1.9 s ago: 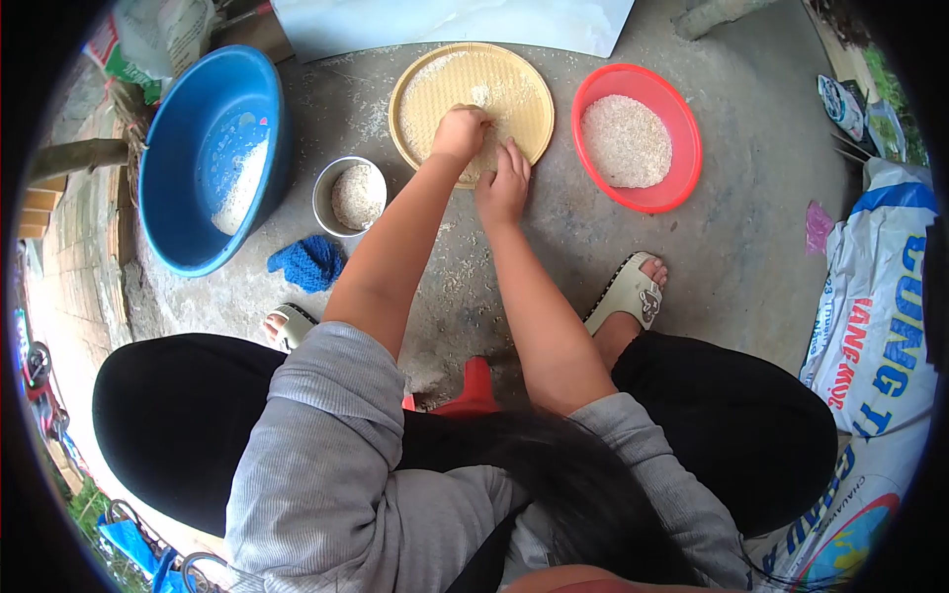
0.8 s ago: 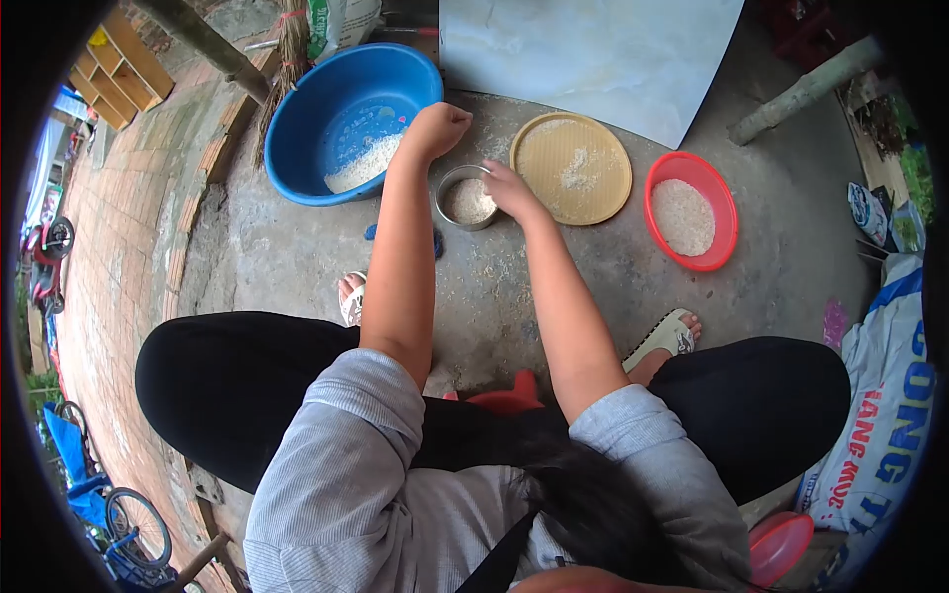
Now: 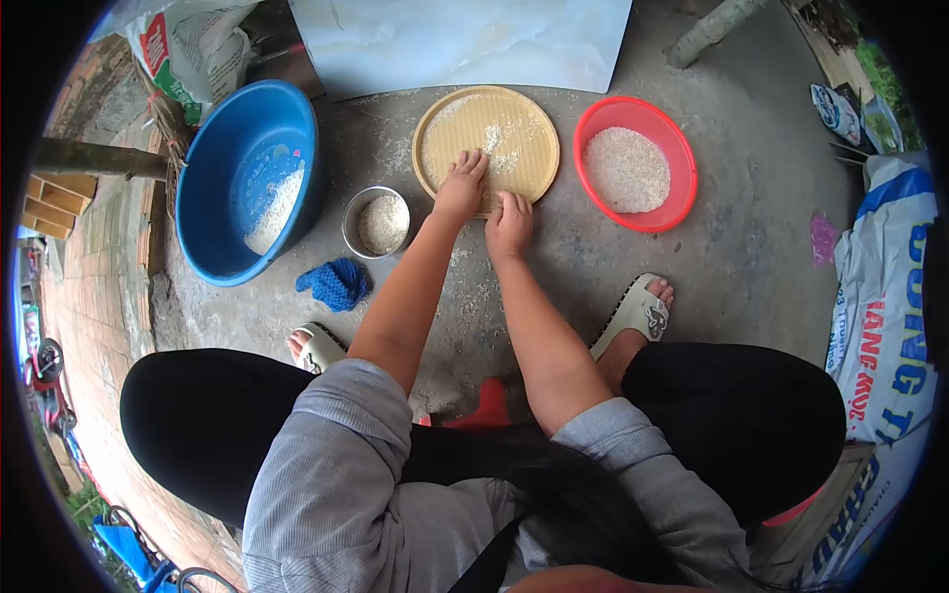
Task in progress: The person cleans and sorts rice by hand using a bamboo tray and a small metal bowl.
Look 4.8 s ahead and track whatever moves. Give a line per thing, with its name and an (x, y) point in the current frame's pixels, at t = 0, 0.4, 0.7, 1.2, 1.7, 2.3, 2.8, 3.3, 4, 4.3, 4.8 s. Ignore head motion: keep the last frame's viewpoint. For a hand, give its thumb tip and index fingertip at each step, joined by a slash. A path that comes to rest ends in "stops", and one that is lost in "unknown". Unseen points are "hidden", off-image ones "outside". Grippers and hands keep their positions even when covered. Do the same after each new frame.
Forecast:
left hand: (485, 187)/(485, 153) (507, 165)/(509, 132) (503, 175)/(505, 167) (446, 167)/(448, 161) (356, 174)/(357, 165) (413, 181)/(402, 160) (504, 199)/(475, 147) (531, 139)/(510, 107) (510, 153)/(513, 144) (495, 179)/(498, 177) (451, 174)/(452, 167)
right hand: (503, 208)/(500, 194) (499, 211)/(499, 197) (497, 207)/(498, 195) (476, 169)/(456, 175) (384, 184)/(377, 194) (480, 182)/(487, 168) (507, 201)/(523, 181) (508, 205)/(526, 178) (510, 203)/(529, 176) (507, 203)/(527, 178) (470, 160)/(454, 160)

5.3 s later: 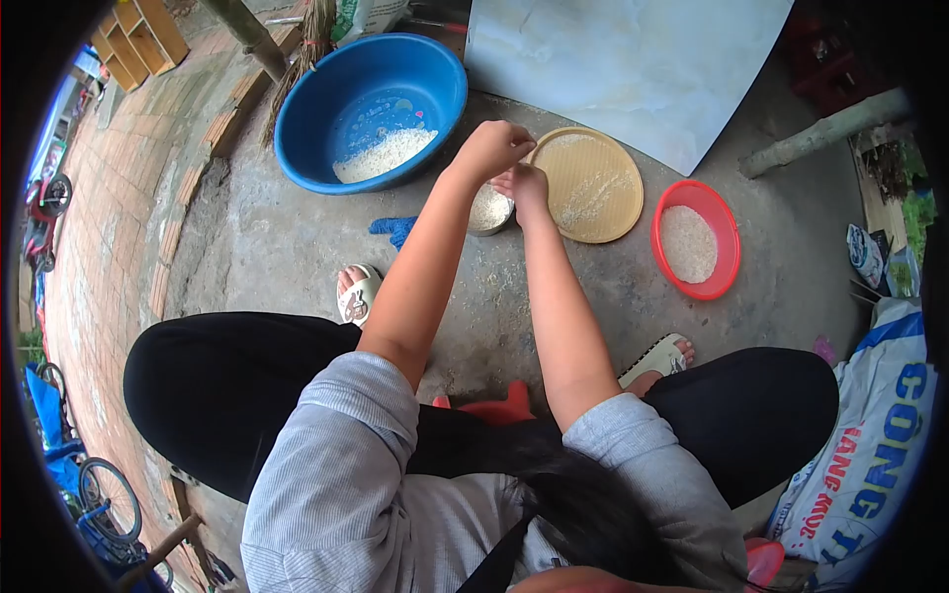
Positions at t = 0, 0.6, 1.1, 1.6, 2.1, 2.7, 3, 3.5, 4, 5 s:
left hand: (532, 149)/(529, 143) (542, 177)/(540, 165) (574, 204)/(561, 172) (587, 158)/(575, 134) (599, 168)/(605, 161) (559, 220)/(566, 215) (568, 192)/(572, 185) (527, 136)/(527, 129) (568, 206)/(557, 166) (617, 195)/(621, 174)
right hand: (509, 163)/(498, 166) (560, 189)/(563, 183) (589, 222)/(604, 207) (590, 224)/(601, 206) (588, 224)/(600, 206) (594, 218)/(594, 210) (565, 184)/(553, 172) (507, 177)/(501, 172) (592, 210)/(607, 199) (596, 231)/(619, 218)

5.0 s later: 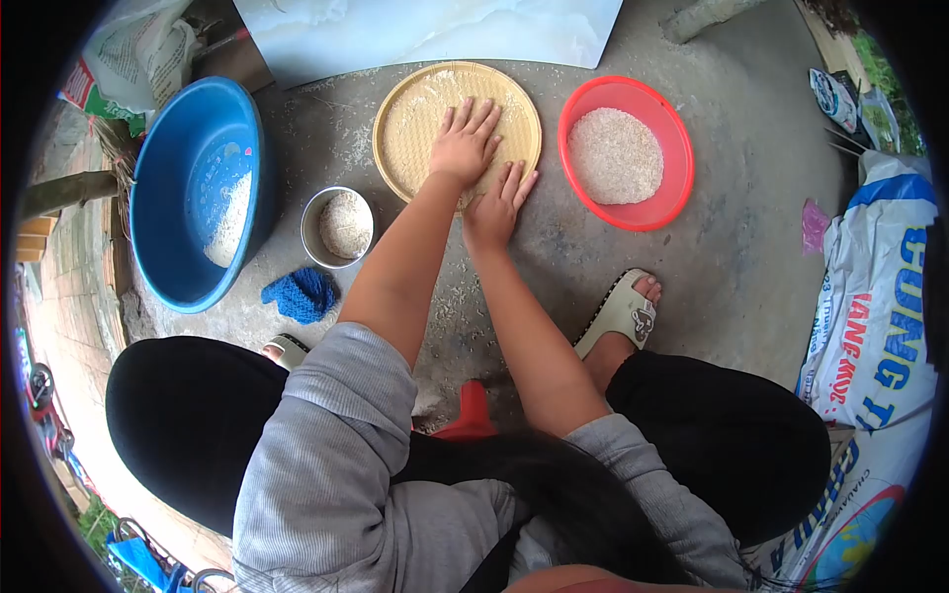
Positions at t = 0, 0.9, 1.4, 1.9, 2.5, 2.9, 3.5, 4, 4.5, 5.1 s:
small metal bowl: (338, 227) (338, 227) (338, 227) (336, 197) (342, 114) (392, 92) (413, 114) (300, 199) (162, 188) (98, 242)
left hand: (499, 137)/(497, 107) (426, 195)/(428, 187) (302, 213)/(272, 191) (320, 235)/(314, 193) (271, 156)/(286, 100) (90, 363)/(129, 183) (75, 209)/(217, 129) (123, 117)/(230, 112) (81, 296)/(122, 185) (96, 256)/(76, 206)
right hand: (487, 195)/(512, 166) (449, 219)/(474, 193) (424, 223)/(433, 211) (390, 198)/(389, 187) (378, 65)/(360, 86) outside/(359, 5) (457, 14)/(445, 40) (236, 99)/(284, 79) (166, 104)/(204, 119) (170, 178)/(206, 159)

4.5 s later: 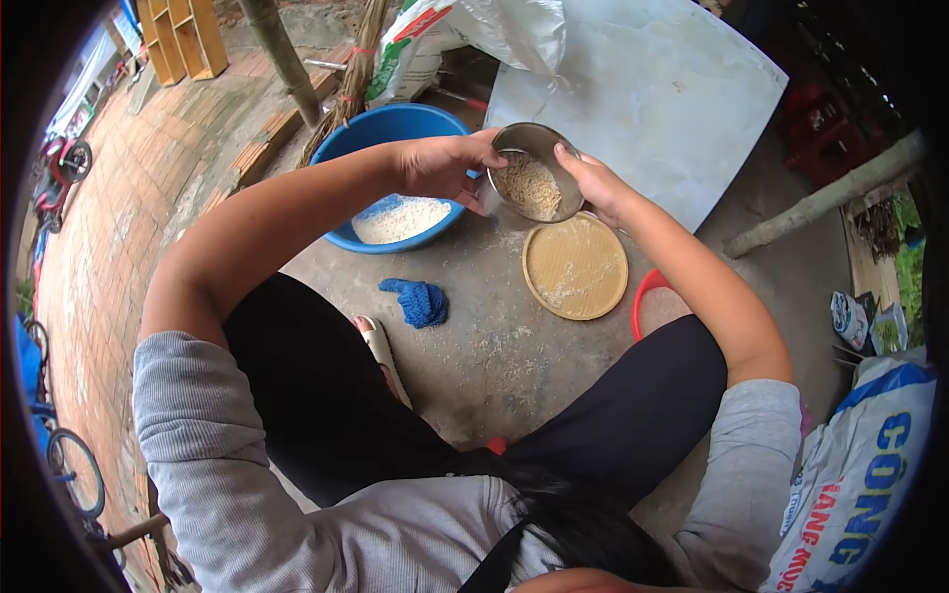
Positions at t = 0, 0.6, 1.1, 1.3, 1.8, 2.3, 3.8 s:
small metal bowl: (535, 172) (398, 135) (399, 107) (400, 108) (499, 172) (592, 219) (510, 192)
left hand: (507, 160)/(525, 150) (382, 137)/(398, 98) (380, 118)/(420, 96) (383, 120)/(421, 95) (472, 159)/(471, 165) (570, 203)/(561, 211) (564, 236)/(558, 248)
right hand: (555, 145)/(538, 160) (453, 157)/(459, 168) (449, 245)/(435, 217) (457, 239)/(442, 211) (526, 166)/(520, 162) (656, 252)/(650, 242) (655, 287)/(651, 299)

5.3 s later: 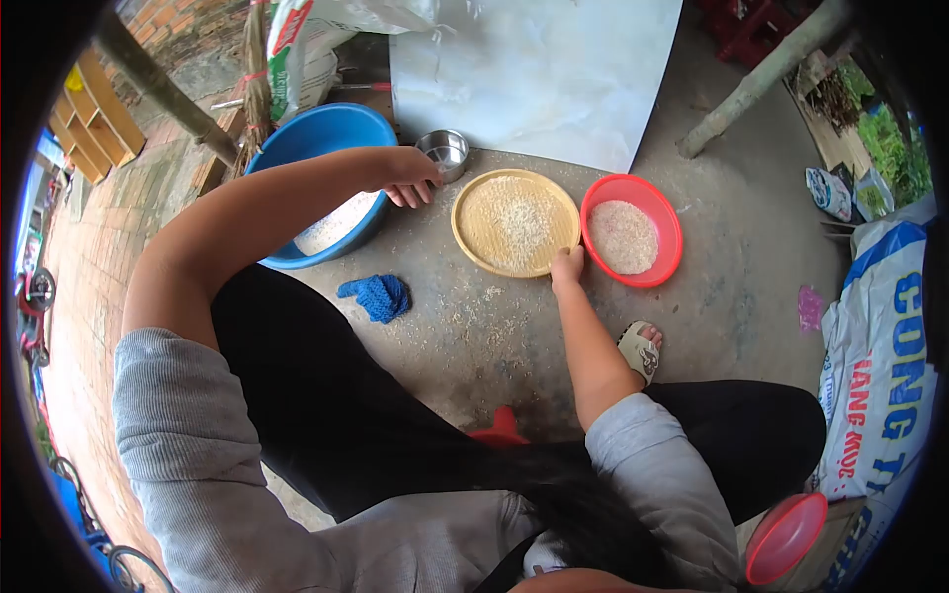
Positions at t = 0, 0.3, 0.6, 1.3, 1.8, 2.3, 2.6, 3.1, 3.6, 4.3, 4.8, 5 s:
round woven bamboo tray: (516, 222) (478, 198) (518, 148) (483, 131) (541, 123) (545, 132) (531, 129) (557, 139) (514, 128) (525, 124) (526, 124) (475, 117)
left hand: (443, 176)/(438, 186) (395, 151)/(387, 154) (422, 102)/(424, 102) (391, 75)/(409, 87) (436, 55)/(445, 66) (437, 81)/(440, 84) (423, 71)/(431, 88) (445, 73)/(448, 86) (417, 66)/(424, 84) (419, 78)/(425, 91) (424, 76)/(429, 84) (384, 70)/(393, 80)
right hand: (561, 245)/(564, 244) (547, 198)/(541, 194) (602, 133)/(590, 141) (613, 106)/(601, 125) (631, 101)/(621, 112) (632, 98)/(639, 115) (623, 99)/(630, 117) (649, 115)/(645, 133) (626, 116)/(627, 144) (606, 98)/(616, 126) (618, 98)/(629, 123) (591, 89)/(601, 117)

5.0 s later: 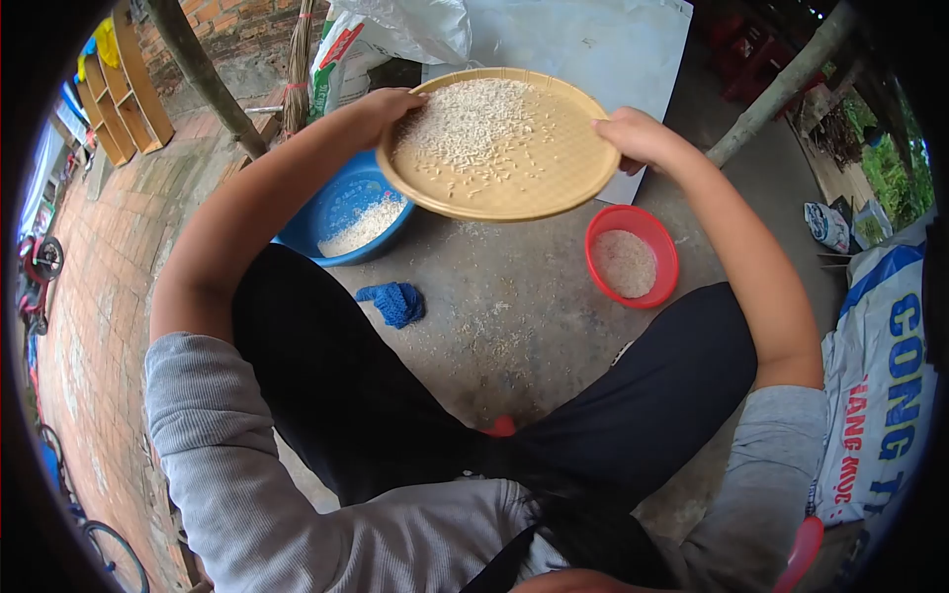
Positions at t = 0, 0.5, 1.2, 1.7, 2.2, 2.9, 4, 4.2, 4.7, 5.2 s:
round woven bamboo tray: (498, 144) (545, 148) (490, 145) (510, 153) (548, 157) (513, 165) (496, 142) (556, 146) (532, 144) (499, 143)
left hand: (427, 95)/(433, 104) (460, 104)/(465, 110) (425, 92)/(431, 107) (434, 104)/(441, 113) (468, 109)/(470, 112) (440, 114)/(443, 125) (449, 103)/(434, 116) (501, 125)/(469, 126) (476, 112)/(451, 109) (454, 108)/(438, 116)
right hand: (596, 123)/(604, 147) (614, 127)/(619, 150) (594, 131)/(601, 158) (596, 135)/(610, 159) (621, 134)/(634, 158) (601, 140)/(611, 164) (559, 139)/(584, 153) (594, 126)/(613, 137) (585, 141)/(608, 143) (562, 146)/(584, 141)

